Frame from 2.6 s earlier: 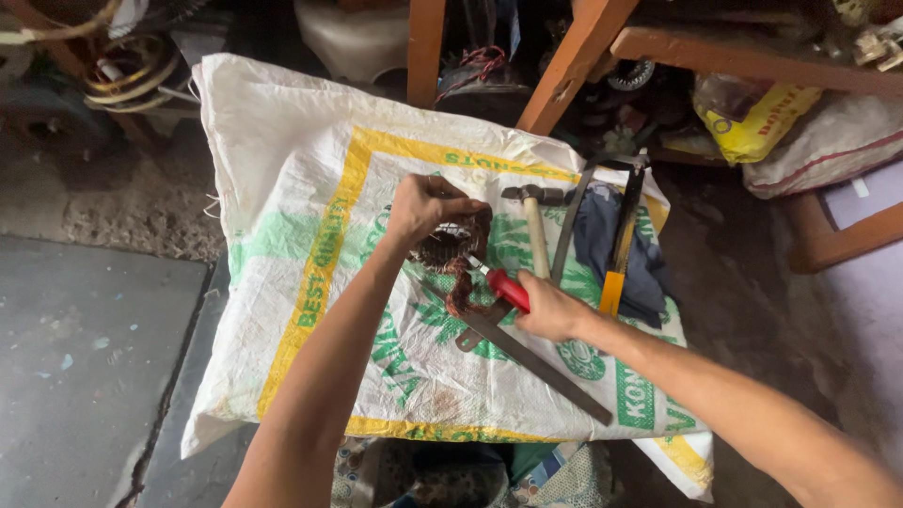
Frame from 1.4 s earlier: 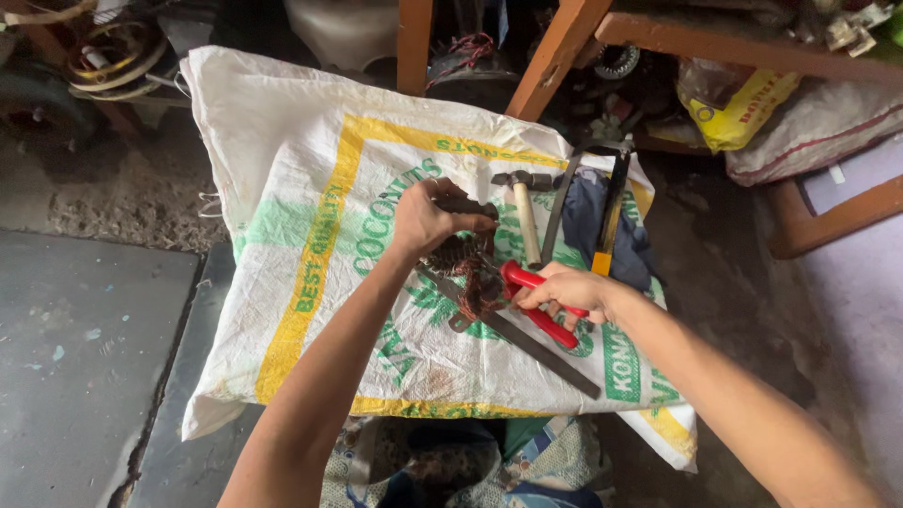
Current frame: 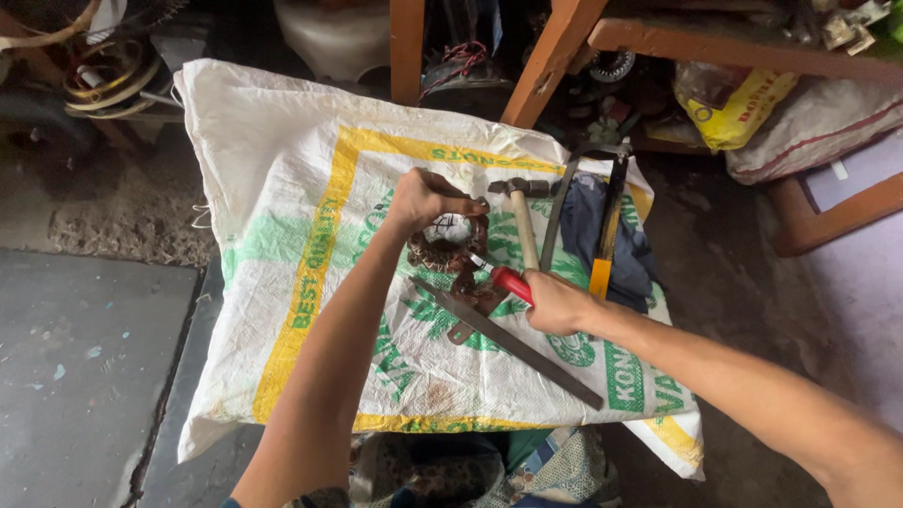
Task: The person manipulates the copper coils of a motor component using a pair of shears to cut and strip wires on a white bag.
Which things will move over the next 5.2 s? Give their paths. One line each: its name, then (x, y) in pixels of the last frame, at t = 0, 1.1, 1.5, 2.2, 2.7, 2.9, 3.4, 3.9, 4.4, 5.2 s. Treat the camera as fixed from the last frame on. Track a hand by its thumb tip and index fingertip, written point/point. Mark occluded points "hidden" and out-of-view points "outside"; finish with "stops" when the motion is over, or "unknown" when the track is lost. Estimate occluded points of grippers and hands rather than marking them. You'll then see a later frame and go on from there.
red-handled shears: (506, 279) (521, 288) (517, 291) (512, 274) (508, 287) (508, 287) (505, 280) (514, 265) (519, 288) (528, 276)
left hand: (477, 211)/(461, 200) (488, 235)/(459, 212) (490, 241)/(458, 215) (472, 220)/(458, 203) (479, 233)/(456, 206) (478, 240)/(455, 207) (466, 212)/(457, 197) (470, 200)/(461, 190) (485, 232)/(452, 209) (481, 232)/(449, 210)
right hand: (537, 311)/(530, 290) (547, 330)/(533, 317) (537, 325)/(524, 316) (516, 284)/(513, 298) (505, 305)/(511, 306) (506, 308)/(506, 306) (529, 305)/(527, 281) (546, 267)/(544, 243) (556, 316)/(550, 293) (557, 318)/(541, 309)

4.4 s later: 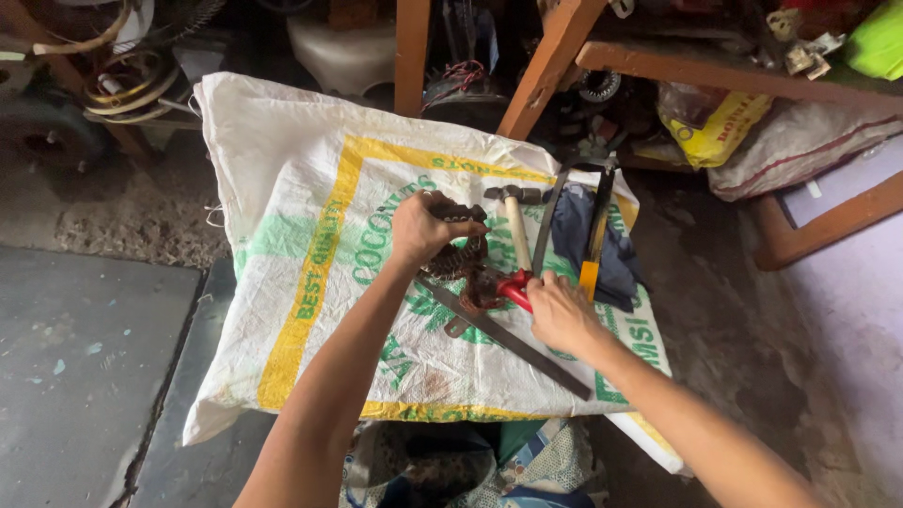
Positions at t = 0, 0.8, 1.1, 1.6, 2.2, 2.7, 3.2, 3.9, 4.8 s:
red-handled shears: (514, 286) (521, 271) (520, 269) (507, 262) (500, 270) (512, 262) (525, 294) (524, 269) (540, 261)
left hand: (483, 232)/(453, 212) (479, 232)/(449, 213) (477, 231)/(452, 212) (478, 236)/(456, 216) (476, 236)/(458, 211) (465, 210)/(441, 201) (471, 207)/(445, 203) (478, 233)/(457, 214) (467, 240)/(454, 215)
right hand: (548, 313)/(542, 292) (549, 315)/(534, 307) (550, 311)/(539, 308) (522, 289)/(517, 297) (522, 318)/(524, 297) (541, 288)/(543, 261) (531, 340)/(537, 323) (559, 314)/(559, 301) (546, 292)/(555, 285)

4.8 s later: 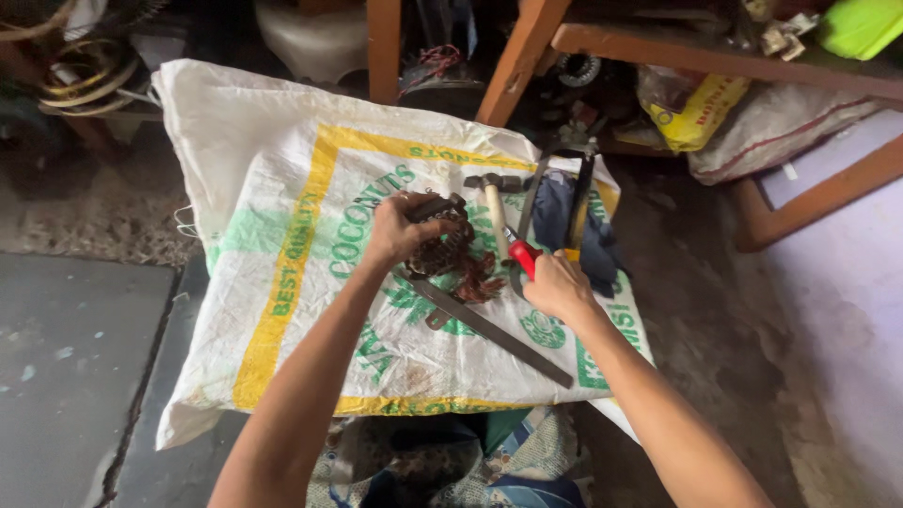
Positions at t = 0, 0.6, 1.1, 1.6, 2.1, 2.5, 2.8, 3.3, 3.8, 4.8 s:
motor stator with copper coils: (437, 237) (445, 237) (441, 234) (434, 234) (434, 230) (435, 227) (440, 228) (441, 229) (443, 232) (463, 239)
red-handled shears: (522, 254) (511, 306) (511, 306) (511, 306) (498, 291) (502, 290) (494, 276) (498, 270) (504, 267) (518, 271)
left hand: (452, 229)/(438, 203) (455, 226)/(440, 200) (451, 221)/(433, 196) (442, 223)/(429, 200) (458, 220)/(415, 187) (451, 209)/(432, 193) (452, 214)/(430, 192) (446, 217)/(424, 191) (450, 212)/(431, 190) (479, 220)/(463, 217)
right hand: (534, 282)/(543, 275) (459, 292)/(481, 238) (494, 264)/(495, 261) (470, 260)/(495, 230) (497, 324)/(519, 309) (517, 327)/(520, 307) (500, 315)/(505, 305) (501, 319)/(502, 303) (495, 317)/(500, 302) (521, 295)/(528, 280)

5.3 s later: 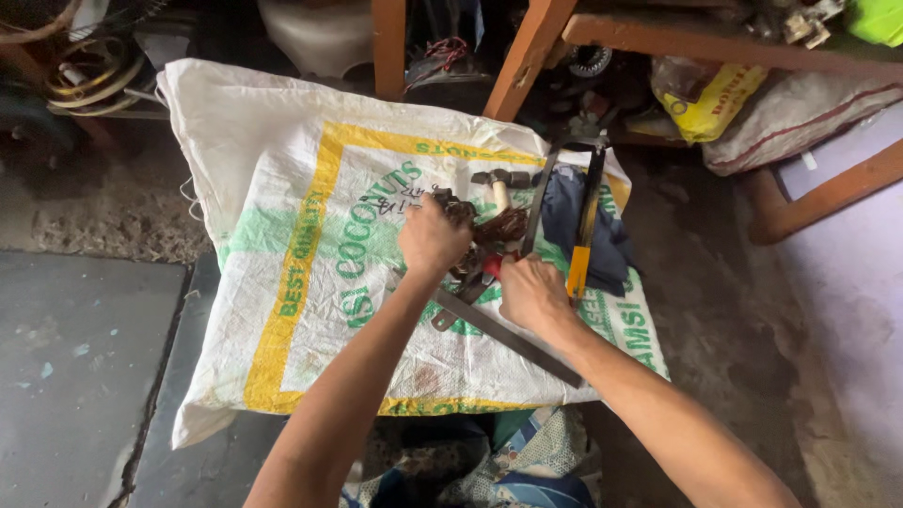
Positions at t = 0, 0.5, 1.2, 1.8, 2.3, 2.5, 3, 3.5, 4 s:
left hand: (467, 223)/(424, 202) (441, 233)/(428, 210) (432, 235)/(416, 201) (436, 234)/(423, 211) (430, 242)/(408, 210) (441, 234)/(415, 208) (446, 235)/(424, 213) (442, 237)/(435, 210) (424, 242)/(421, 204)
right hand: (533, 291)/(519, 281) (524, 298)/(518, 292) (516, 306)/(515, 295) (527, 307)/(522, 298) (531, 299)/(531, 274) (522, 295)/(522, 274) (524, 292)/(522, 281) (531, 294)/(534, 290) (522, 312)/(523, 309)

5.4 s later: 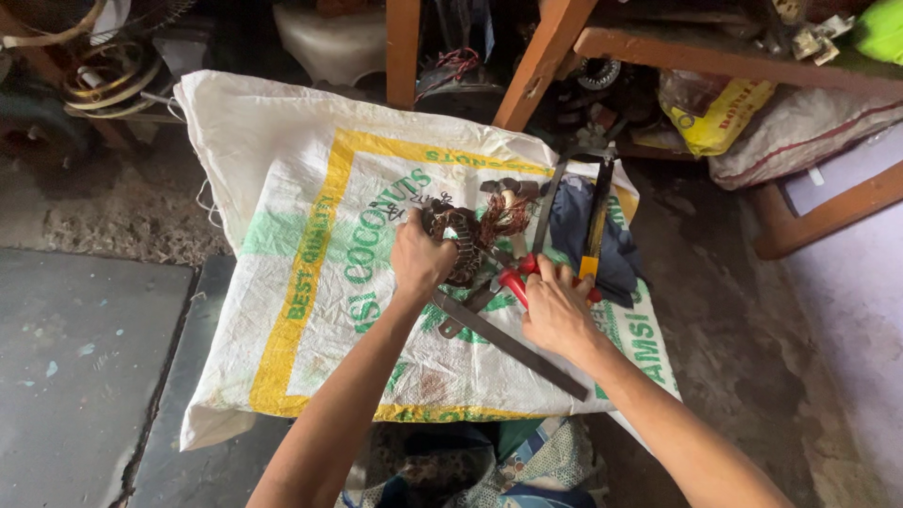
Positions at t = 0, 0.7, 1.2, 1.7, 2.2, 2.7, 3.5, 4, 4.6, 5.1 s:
red-handled shears: (516, 274) (506, 268) (513, 275) (516, 284) (521, 286) (508, 282) (512, 278) (505, 271) (531, 263) (545, 292)
left hand: (438, 246)/(422, 221) (446, 243)/(423, 213) (437, 245)/(424, 211) (436, 246)/(429, 224) (444, 247)/(423, 222) (442, 254)/(418, 226) (447, 250)/(419, 224) (456, 236)/(430, 220) (435, 243)/(421, 230) (445, 248)/(419, 225)
right hand: (533, 321)/(537, 296) (529, 288)/(534, 271) (531, 311)/(526, 304) (535, 321)/(520, 311) (531, 321)/(535, 302) (527, 328)/(529, 307) (525, 322)/(529, 304) (524, 284)/(530, 267) (545, 302)/(531, 293) (567, 333)/(561, 321)

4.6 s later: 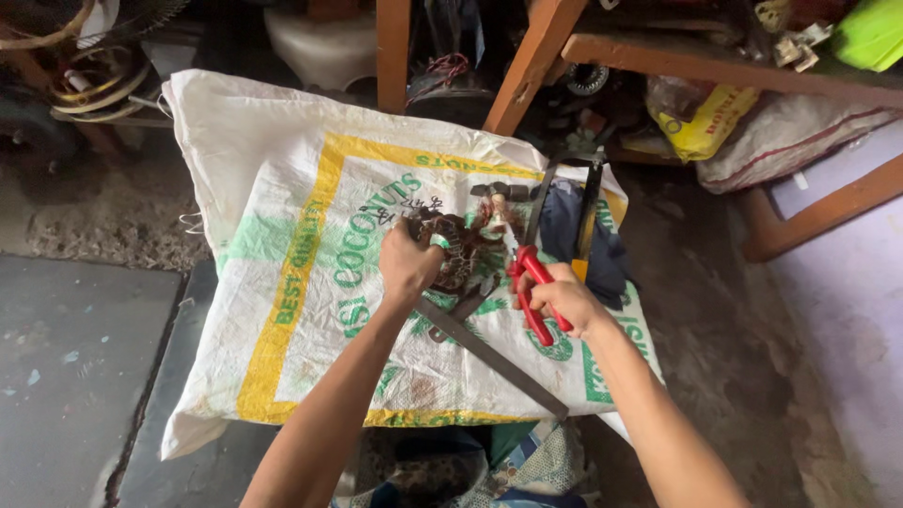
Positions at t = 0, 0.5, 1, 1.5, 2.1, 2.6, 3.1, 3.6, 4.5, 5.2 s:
red-handled shears: (523, 265) (537, 295) (513, 278) (510, 277) (504, 276) (520, 276) (512, 282) (505, 289) (514, 274) (512, 275)
left hand: (428, 245)/(414, 232) (438, 250)/(412, 227) (431, 253)/(411, 230) (431, 259)/(415, 235) (418, 253)/(410, 231) (436, 247)/(427, 223) (439, 247)/(435, 225) (419, 252)/(422, 218) (430, 247)/(428, 222) (454, 240)/(436, 220)
right hand: (536, 304)/(524, 295) (559, 335)/(553, 323) (531, 313)/(538, 306) (525, 312)/(532, 302) (520, 312)/(518, 294) (539, 293)/(532, 278) (547, 311)/(532, 300) (529, 325)/(525, 322) (549, 304)/(539, 291) (553, 297)/(538, 279)

